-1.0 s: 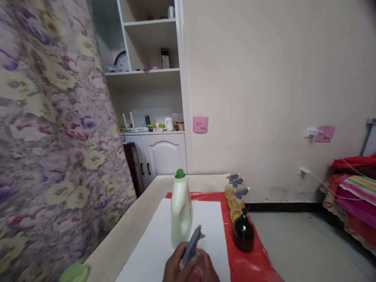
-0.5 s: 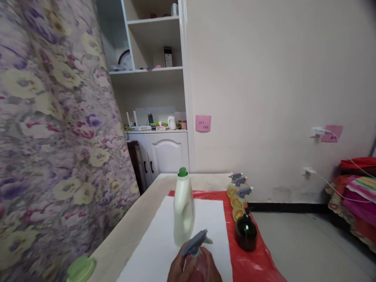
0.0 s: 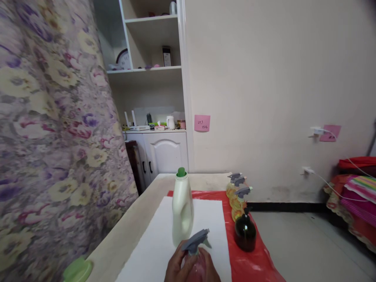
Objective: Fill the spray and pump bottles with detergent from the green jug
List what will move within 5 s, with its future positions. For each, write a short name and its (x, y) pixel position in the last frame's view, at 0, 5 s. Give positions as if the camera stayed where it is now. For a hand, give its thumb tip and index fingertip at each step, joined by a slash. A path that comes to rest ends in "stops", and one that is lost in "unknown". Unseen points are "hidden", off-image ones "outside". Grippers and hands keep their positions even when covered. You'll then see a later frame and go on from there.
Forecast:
pink spray bottle with grey trigger head: (196, 263) (191, 274)
left hand: (195, 255)/(197, 240) (183, 263)/(187, 266)

